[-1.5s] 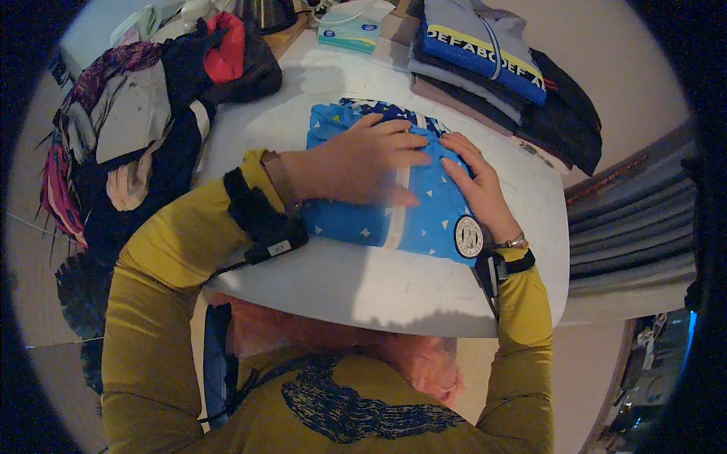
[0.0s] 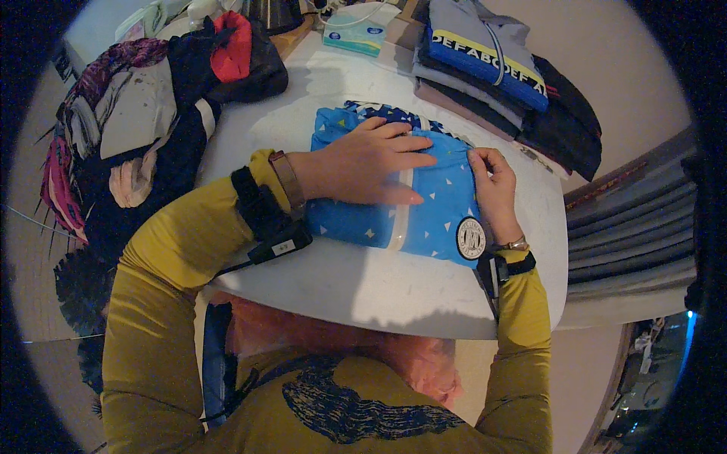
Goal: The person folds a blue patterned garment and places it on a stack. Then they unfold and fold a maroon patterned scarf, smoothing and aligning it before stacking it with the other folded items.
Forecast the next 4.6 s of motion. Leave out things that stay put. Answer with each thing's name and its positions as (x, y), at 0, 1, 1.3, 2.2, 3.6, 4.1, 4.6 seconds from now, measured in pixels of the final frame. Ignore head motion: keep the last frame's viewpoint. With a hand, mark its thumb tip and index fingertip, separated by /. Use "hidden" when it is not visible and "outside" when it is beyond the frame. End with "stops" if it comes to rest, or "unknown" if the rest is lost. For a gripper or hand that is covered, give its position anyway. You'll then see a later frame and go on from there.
blue patterned zip garment: (396, 191) (396, 191) (397, 190) (400, 187) (525, 83) (484, 40) (488, 32)
left hand: (411, 203)/(432, 162) (406, 196)/(428, 153) (407, 187)/(425, 143) (406, 179)/(418, 133) (372, 145)/(378, 89) (367, 156)/(383, 104) (380, 156)/(399, 104)
right hand: (470, 156)/(470, 155) (455, 166)/(456, 147) (454, 165)/(458, 146) (480, 149)/(458, 153) (581, 99)/(580, 81) (527, 51)/(524, 54) (508, 38)/(522, 26)

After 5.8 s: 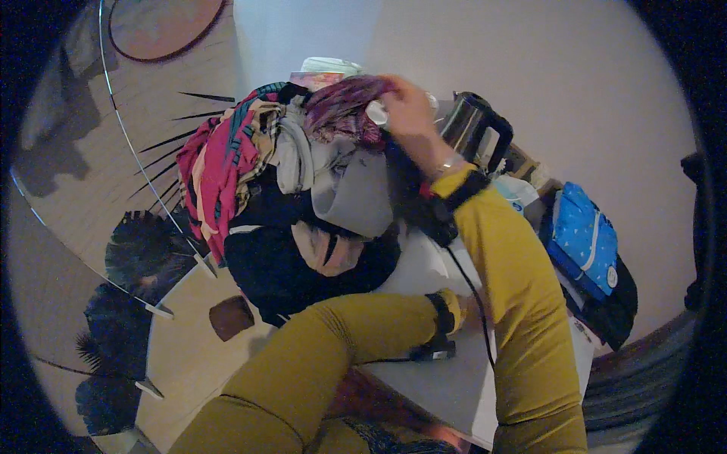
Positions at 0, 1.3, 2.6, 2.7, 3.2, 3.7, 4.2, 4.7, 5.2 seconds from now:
maroon patterned scarf: (346, 108) (571, 327) (560, 323) (568, 332) (547, 356) (532, 349) (535, 323) (515, 329) (520, 330)
left hand: (496, 317)/(510, 306) (487, 335)/(501, 322) (506, 304)/(525, 284) (500, 318)/(524, 299) (483, 324)/(501, 310) (498, 322)/(516, 303) (505, 314)/(519, 285) (508, 285)/(512, 273) (502, 301)/(517, 289)
right hand: (382, 93)/(373, 81) (635, 298)/(632, 279) (604, 296)/(600, 294) (632, 305)/(628, 301) (561, 325)/(572, 300) (545, 316)/(545, 302) (592, 290)/(590, 284) (530, 305)/(535, 296) (545, 302)/(549, 289)

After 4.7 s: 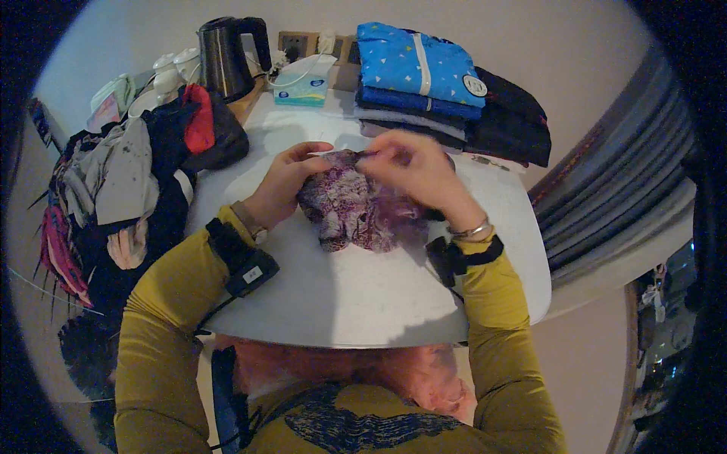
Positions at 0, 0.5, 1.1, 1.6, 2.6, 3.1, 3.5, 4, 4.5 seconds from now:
maroon patterned scarf: (363, 207) (372, 205) (380, 174) (385, 165) (409, 179) (414, 187) (446, 176) (450, 174) (455, 169)
left hand: (329, 165)/(334, 150) (336, 186)/(349, 163) (314, 156)/(324, 143) (315, 143)/(319, 138) (308, 165)/(315, 144) (325, 181)/(344, 157) (391, 204)/(408, 178) (387, 160)/(381, 151) (405, 200)/(398, 187)
right hand: (367, 170)/(371, 156) (390, 156)/(385, 140) (494, 104)/(486, 83) (527, 105)/(515, 88) (567, 112)/(561, 102) (540, 103)/(531, 88) (547, 102)/(540, 81) (555, 105)/(547, 85) (557, 110)/(552, 83)

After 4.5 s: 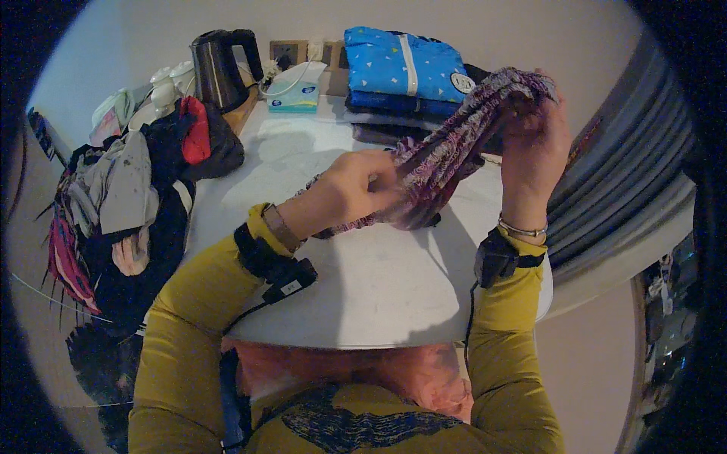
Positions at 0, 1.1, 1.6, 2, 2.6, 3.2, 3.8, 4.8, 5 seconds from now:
maroon patterned scarf: (437, 168) (320, 167) (347, 133) (351, 138) (314, 158) (365, 204) (336, 197) (345, 185) (342, 187)
left hand: (392, 201)/(386, 189) (234, 67)/(240, 51) (229, 61)/(235, 50) (222, 56)/(233, 48) (177, 42)/(186, 28) (295, 72)/(304, 62) (312, 86)/(327, 79) (276, 63)/(288, 55) (272, 63)/(283, 55)
right hand: (542, 100)/(535, 72) (375, 241)/(366, 202) (480, 107)/(470, 99) (475, 118)/(474, 103) (406, 208)/(394, 174) (482, 154)/(478, 133) (344, 166)/(341, 122) (397, 136)/(386, 107) (385, 149)/(384, 130)

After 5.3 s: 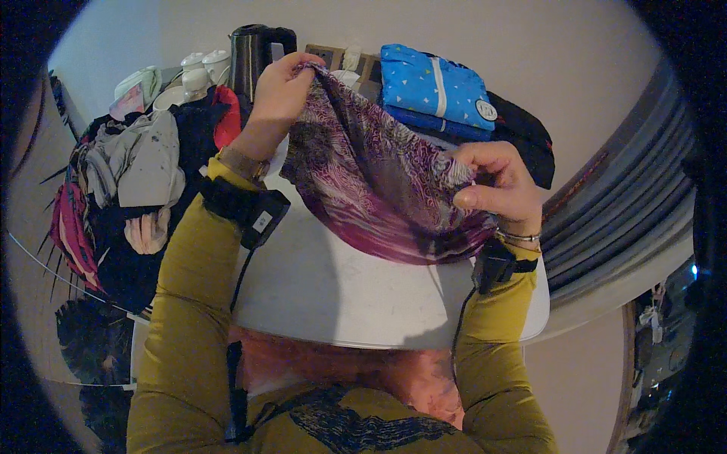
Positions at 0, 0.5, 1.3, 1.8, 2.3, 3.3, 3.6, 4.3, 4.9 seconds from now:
maroon patterned scarf: (381, 191) (394, 186) (358, 218) (380, 193) (397, 186) (383, 166) (343, 161) (333, 172) (339, 174)
left hand: (312, 68)/(322, 64) (330, 93)/(338, 90) (339, 85)/(346, 79) (303, 80)/(304, 77) (306, 81)/(314, 80) (348, 94)/(360, 72) (268, 51)/(273, 34) (242, 46)/(248, 39) (235, 45)/(242, 35)
right hand: (456, 200)/(449, 184) (484, 123)/(487, 103) (353, 200)/(345, 175) (393, 212)/(400, 193) (444, 156)/(466, 147) (423, 143)/(422, 103) (415, 185)/(406, 159) (406, 231)/(389, 215) (410, 185)/(414, 176)

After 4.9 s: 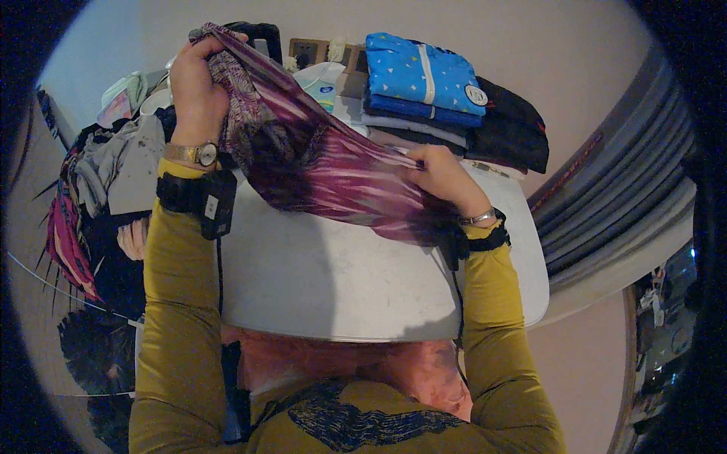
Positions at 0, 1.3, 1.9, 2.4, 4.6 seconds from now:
maroon patterned scarf: (329, 167) (368, 140) (463, 175) (446, 195) (411, 242)
left hand: (218, 43)/(224, 33) (199, 65)/(212, 28) unknown
right hand: (402, 175)/(406, 165) (515, 180)/(517, 168) (643, 210)/(645, 192) (612, 167)/(608, 155) (526, 238)/(526, 234)

